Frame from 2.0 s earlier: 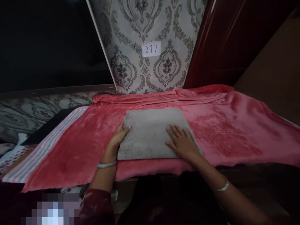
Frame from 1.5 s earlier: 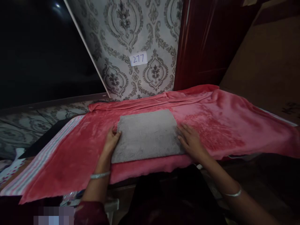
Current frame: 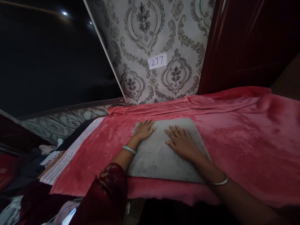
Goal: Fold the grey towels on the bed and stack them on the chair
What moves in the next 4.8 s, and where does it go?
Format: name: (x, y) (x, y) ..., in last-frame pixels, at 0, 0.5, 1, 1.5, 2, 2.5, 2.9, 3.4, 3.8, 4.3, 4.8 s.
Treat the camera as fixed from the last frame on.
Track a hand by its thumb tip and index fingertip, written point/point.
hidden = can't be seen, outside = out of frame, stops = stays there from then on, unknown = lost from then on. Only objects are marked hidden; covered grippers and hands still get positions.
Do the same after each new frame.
left hand: (155, 128)/(155, 121) (165, 155)/(167, 138) (164, 154)/(171, 147) (155, 129)/(152, 123) (152, 129)/(155, 123) (154, 129)/(155, 123) stops
right hand: (168, 141)/(165, 131) (170, 137)/(167, 130) (171, 136)/(168, 129) (170, 136)/(167, 128) (157, 134)/(157, 125) (185, 131)/(186, 123) (156, 148)/(156, 134) (190, 154)/(188, 140) (215, 164)/(210, 147) (217, 173)/(209, 156) (210, 173)/(200, 161)

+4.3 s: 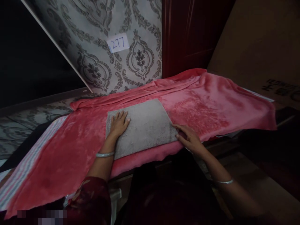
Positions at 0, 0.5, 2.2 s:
right hand: (176, 134)/(171, 125) (171, 136)/(164, 130) (161, 116)/(158, 109)

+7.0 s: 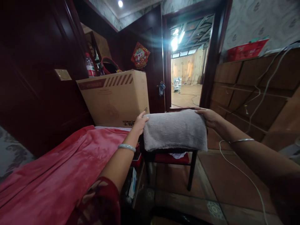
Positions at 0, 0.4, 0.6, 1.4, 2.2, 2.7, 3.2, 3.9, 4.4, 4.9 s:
folded grey towel: (175, 130) (176, 131) (176, 132) (169, 134) (169, 134) hidden hidden hidden hidden hidden
left hand: (150, 116)/(147, 111) (150, 118)/(149, 111) (151, 118)/(147, 109) (161, 134)/(158, 116) (110, 190)/(115, 174) outside unknown

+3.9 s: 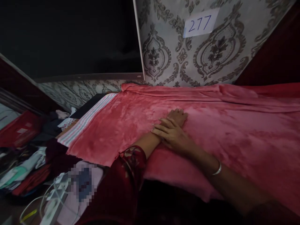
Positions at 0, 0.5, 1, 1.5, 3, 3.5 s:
pink fleece blanket: (197, 131) (197, 131) (197, 131) (197, 131) (197, 131) (165, 124)
left hand: (185, 119)/(187, 118) (183, 119)/(181, 113) (174, 109)/(175, 109) (165, 108)/(166, 97) (117, 114)/(114, 112) (87, 121)/(85, 121)
right hand: (161, 137)/(150, 131) (170, 127)/(168, 114) (173, 128)/(165, 121) (172, 131)/(163, 123) (168, 135)/(163, 132) (168, 134)/(163, 132)

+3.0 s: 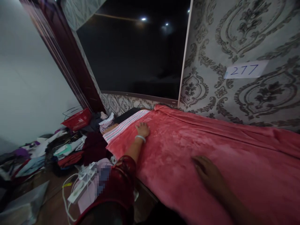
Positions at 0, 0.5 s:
left hand: (149, 127)/(147, 124) (126, 125)/(125, 125)

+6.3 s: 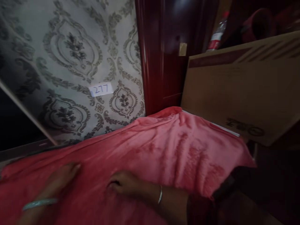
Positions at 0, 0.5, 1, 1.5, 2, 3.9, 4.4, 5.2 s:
pink fleece blanket: (127, 159) (131, 159) (126, 164) (133, 178) (127, 172) (134, 165) (132, 166) (134, 163)
left hand: (81, 166)/(80, 166) outside/(199, 208) (198, 207)/(204, 205) outside (207, 195)/(210, 197) (172, 167)/(175, 167) (178, 166)/(177, 154) (177, 165)/(177, 153)
right hand: (112, 189)/(104, 193) (226, 130)/(220, 123) (229, 129)/(232, 130) (275, 133)/(271, 127) (233, 133)/(231, 128) (179, 172)/(173, 177) (189, 115)/(187, 109) (207, 122)/(207, 123)

